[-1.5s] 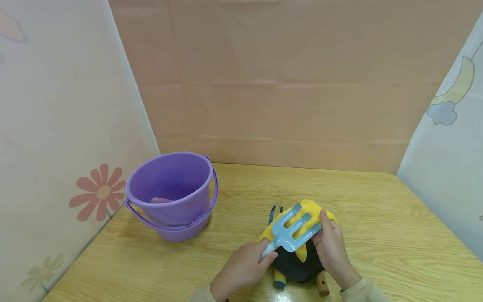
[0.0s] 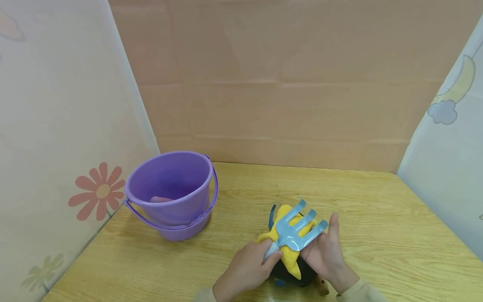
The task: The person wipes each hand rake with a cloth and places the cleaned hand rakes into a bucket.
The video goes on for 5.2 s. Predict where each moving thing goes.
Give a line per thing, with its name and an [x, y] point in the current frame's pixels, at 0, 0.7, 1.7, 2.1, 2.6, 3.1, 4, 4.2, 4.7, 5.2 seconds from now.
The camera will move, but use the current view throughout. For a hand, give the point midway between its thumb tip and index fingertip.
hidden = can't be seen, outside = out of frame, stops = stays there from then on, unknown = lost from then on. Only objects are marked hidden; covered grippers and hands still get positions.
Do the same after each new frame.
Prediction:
light blue hand rake: [285, 237] [282, 235] [275, 238] [274, 237] [265, 227] [252, 215] [235, 200] [229, 196] [224, 192] [211, 180]
yellow and black cloth: [290, 254] [293, 252] [303, 242] [302, 240] [300, 237] [296, 237] stops
left hand: [281, 261] [278, 259] [270, 262] [266, 260] [260, 252] [246, 244] [234, 225] [230, 218] [218, 210] [206, 198]
right hand: [320, 214] [316, 215] [312, 217] [318, 215] [319, 216] [318, 218] [315, 219] stops

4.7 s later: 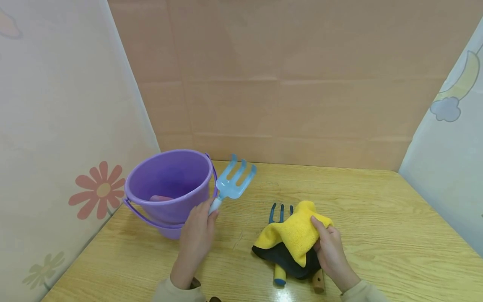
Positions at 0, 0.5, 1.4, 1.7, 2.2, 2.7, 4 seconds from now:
light blue hand rake: [224, 190] [211, 179] [181, 178] [177, 182] [169, 188] [168, 190] hidden
left hand: [218, 209] [206, 197] [174, 195] [169, 199] [161, 205] [158, 207] unknown

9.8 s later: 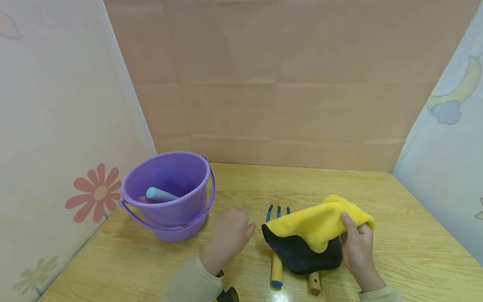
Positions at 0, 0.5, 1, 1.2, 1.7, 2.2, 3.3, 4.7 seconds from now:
dark blue hand rake with yellow handle: [277, 257] [277, 257] [277, 257] [277, 257] [277, 257] [279, 262] [274, 248] [269, 219]
left hand: [252, 230] [264, 244] [270, 252] [273, 255] [279, 264] [285, 270] [274, 261] [264, 236]
right hand: [347, 214] [346, 216] [344, 217] [344, 217] [344, 217] [343, 217] [343, 217] [317, 229]

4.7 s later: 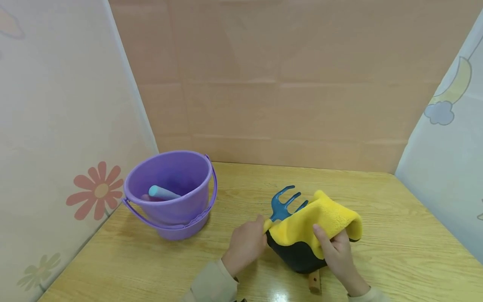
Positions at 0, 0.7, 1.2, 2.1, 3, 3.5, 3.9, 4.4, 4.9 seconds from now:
yellow and black cloth: [312, 228] [314, 222] [313, 218] [300, 236] [308, 240] [311, 241] [321, 239] [304, 242] [292, 228]
dark blue hand rake with yellow handle: [275, 217] [273, 229] [275, 234] [281, 242] [283, 243] [282, 240] [275, 238] [274, 233] [283, 203]
left hand: [267, 235] [275, 243] [275, 249] [276, 256] [278, 263] [277, 258] [272, 257] [272, 251] [275, 249]
right hand: [321, 228] [291, 243] [289, 236] [301, 218] [321, 219] [330, 213] [347, 205] [319, 222] [286, 237]

